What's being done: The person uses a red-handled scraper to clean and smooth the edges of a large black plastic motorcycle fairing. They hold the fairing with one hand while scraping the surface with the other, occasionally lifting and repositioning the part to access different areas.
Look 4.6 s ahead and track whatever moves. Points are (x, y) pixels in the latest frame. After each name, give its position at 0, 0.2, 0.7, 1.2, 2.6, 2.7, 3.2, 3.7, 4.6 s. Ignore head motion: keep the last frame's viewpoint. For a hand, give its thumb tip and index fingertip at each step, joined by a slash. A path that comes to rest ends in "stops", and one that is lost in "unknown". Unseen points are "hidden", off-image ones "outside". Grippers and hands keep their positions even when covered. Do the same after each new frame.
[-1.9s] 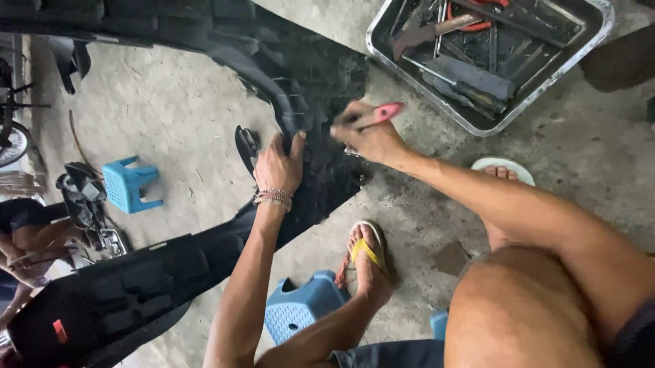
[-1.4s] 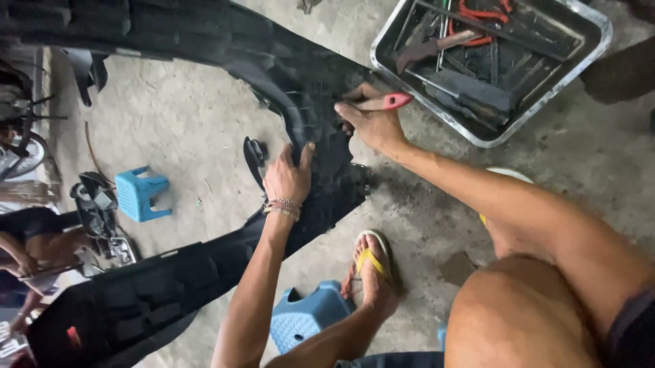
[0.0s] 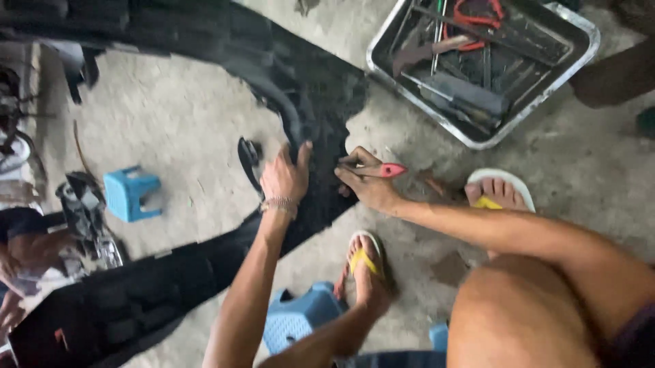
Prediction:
large black plastic motorcycle fairing: (325, 145) (322, 143) (321, 148) (321, 149) (321, 144) (321, 147) (321, 146) (318, 147) (311, 147)
red-handled brush scraper: (368, 170) (371, 160) (367, 179) (357, 205) (367, 167) (367, 174) (364, 174) (351, 173) (346, 186)
left hand: (309, 138)/(290, 143) (306, 139)/(288, 145) (303, 142)/(287, 149) (304, 143)/(290, 152) (303, 141)/(288, 150) (302, 142)/(287, 150) (304, 140)/(290, 150) (300, 142)/(287, 153) (292, 145)/(276, 153)
right hand: (336, 169)/(340, 164) (338, 157)/(343, 153) (337, 174)/(340, 165) (340, 194)/(336, 188) (363, 170)/(366, 169) (372, 173)/(371, 173) (374, 182)/(375, 171) (372, 184)/(351, 178) (355, 182)/(354, 191)

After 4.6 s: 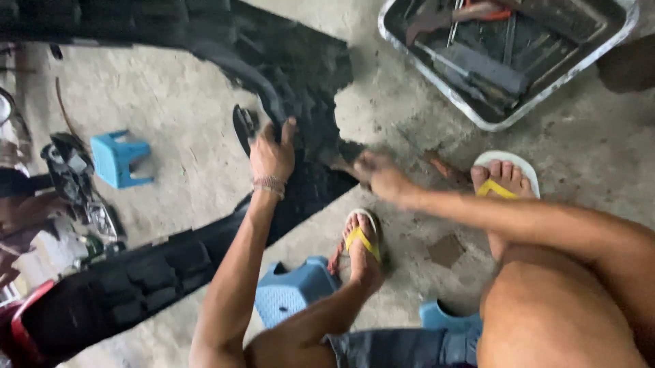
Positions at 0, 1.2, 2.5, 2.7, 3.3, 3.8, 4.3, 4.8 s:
large black plastic motorcycle fairing: (312, 124) (319, 124) (327, 122) (327, 120) (327, 118) (333, 125) stops
red-handled brush scraper: (348, 168) (358, 151) (356, 158) (362, 150) (384, 152) (386, 206) (386, 141) (385, 95)
left hand: (293, 121)/(275, 128) (301, 119)/(286, 128) (310, 118)/(290, 123) (310, 119)/(288, 123) (307, 119)/(287, 123) (316, 118)/(294, 122) stops
right hand: (358, 164)/(355, 173) (363, 174)/(361, 151) (369, 180)/(349, 168) (363, 161)/(355, 155) (383, 150)/(392, 151) (393, 199)/(389, 194) (392, 143)/(384, 126) (385, 109)/(376, 101)

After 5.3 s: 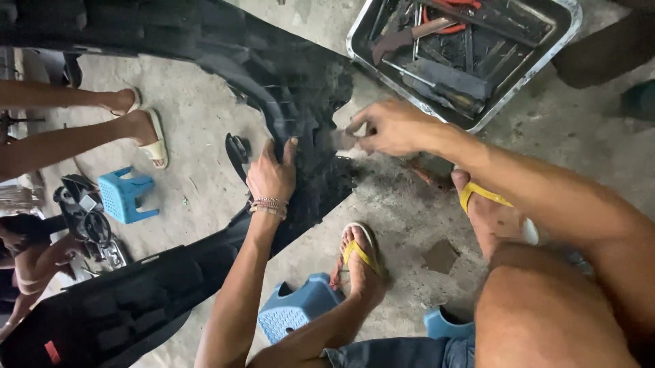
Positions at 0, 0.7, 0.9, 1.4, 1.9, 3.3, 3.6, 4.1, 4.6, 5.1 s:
red-handled brush scraper: (353, 139) (351, 132) (354, 130) (351, 121) (359, 149) (335, 167) (335, 124) (344, 133) (344, 150) (359, 112)
right hand: (355, 144)/(347, 134) (358, 143)/(356, 138) (360, 144)/(358, 140) (361, 155)/(364, 149) (367, 156)/(368, 149) (356, 219)/(330, 153) (326, 147)/(326, 135) (306, 156)/(320, 144) (313, 146)/(323, 138) (315, 170)/(322, 161)

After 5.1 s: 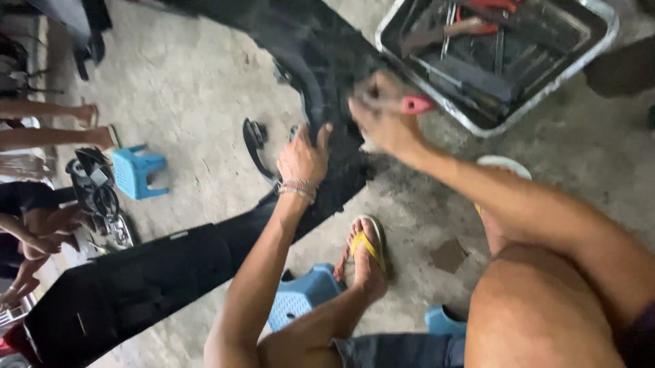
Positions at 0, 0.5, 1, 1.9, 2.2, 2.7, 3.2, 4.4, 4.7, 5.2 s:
large black plastic motorcycle fairing: (341, 127) (337, 127) (338, 131) (330, 133) (335, 131) (335, 132) (339, 134) (327, 136) stops
red-handled brush scraper: (389, 104) (377, 149) (386, 147) (378, 152) (370, 187) (375, 195) (371, 191) (375, 161) (368, 187) (370, 166)
left hand: (329, 126)/(313, 135) (327, 127)/(309, 135) (329, 125)/(310, 130) (316, 125)/(297, 131) (321, 127)/(303, 136) (322, 126)/(306, 141) (327, 129)/(308, 136) (311, 128)/(294, 135) (316, 126)/(295, 133) (309, 127)/(290, 133)
right hand: (340, 158)/(346, 149) (336, 167)/(345, 155) (349, 139)/(357, 131) (356, 165)/(352, 145) (351, 192)/(343, 180) (363, 193)/(361, 165) (352, 183)/(344, 160) (358, 142)/(367, 113) (344, 168)/(345, 140) (352, 141)/(372, 118)

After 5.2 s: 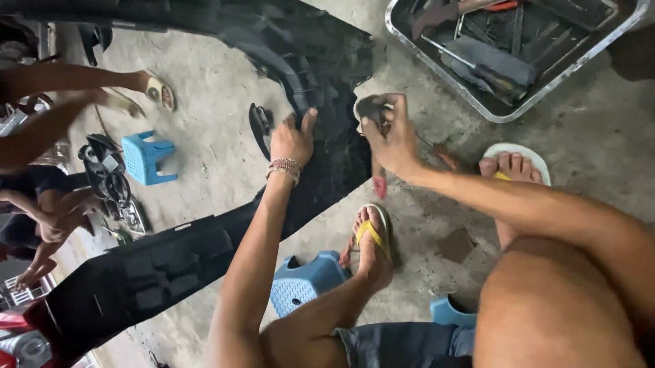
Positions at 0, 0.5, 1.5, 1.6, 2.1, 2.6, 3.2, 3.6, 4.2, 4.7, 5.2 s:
red-handled brush scraper: (376, 151) (417, 139) (415, 145) stops
orange-handled screwdriver: (439, 150) (439, 150) (439, 150) (381, 197) (340, 202) (355, 199) (339, 228) (331, 141) (332, 138) (338, 133) (384, 151)
left hand: (314, 112)/(295, 118) (318, 111)/(300, 119) (316, 109)/(301, 119) (316, 109)/(304, 124) (311, 110)/(303, 123) (312, 112)/(303, 127) (311, 112)/(295, 122) (314, 148)/(302, 116) (326, 157)/(285, 108) (332, 158)/(289, 101) (334, 147)/(292, 103)
right hand: (357, 124)/(378, 101) (391, 124)/(407, 95) (417, 204)/(403, 186) (389, 207)/(378, 200) (357, 207)/(367, 213) (347, 220)/(344, 221) (362, 235)/(358, 228) (329, 160)/(329, 157) (333, 150)/(338, 147) (328, 146)/(340, 153) (380, 173)/(365, 152)

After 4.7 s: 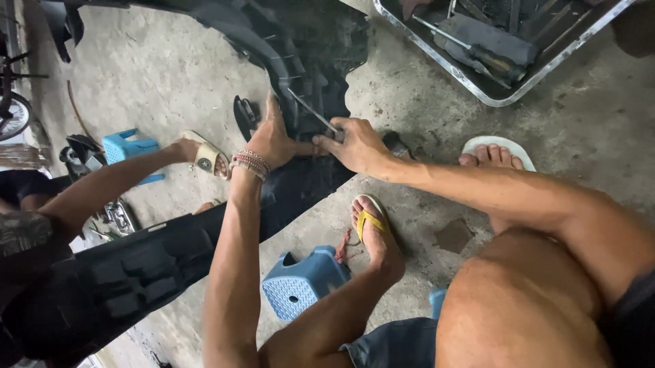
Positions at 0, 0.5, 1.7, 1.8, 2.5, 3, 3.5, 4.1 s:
large black plastic motorcycle fairing: (318, 99) (319, 98) (327, 98) stops
orange-handled screwdriver: (327, 124) (368, 154) (361, 160) (368, 161) (356, 150) (350, 142) (350, 148) (352, 150)
left hand: (323, 150)/(274, 90) (325, 139)/(277, 93) (304, 137)/(290, 105) (305, 138)/(292, 104) (312, 135)/(295, 98) (319, 140)/(279, 96) stops
right hand: (319, 138)/(331, 145) (376, 166)/(359, 143) (363, 163)/(352, 153) (371, 165)/(357, 154) (374, 166)/(345, 138) (368, 157)/(347, 141) (368, 161)/(347, 151) (372, 175)/(343, 144)

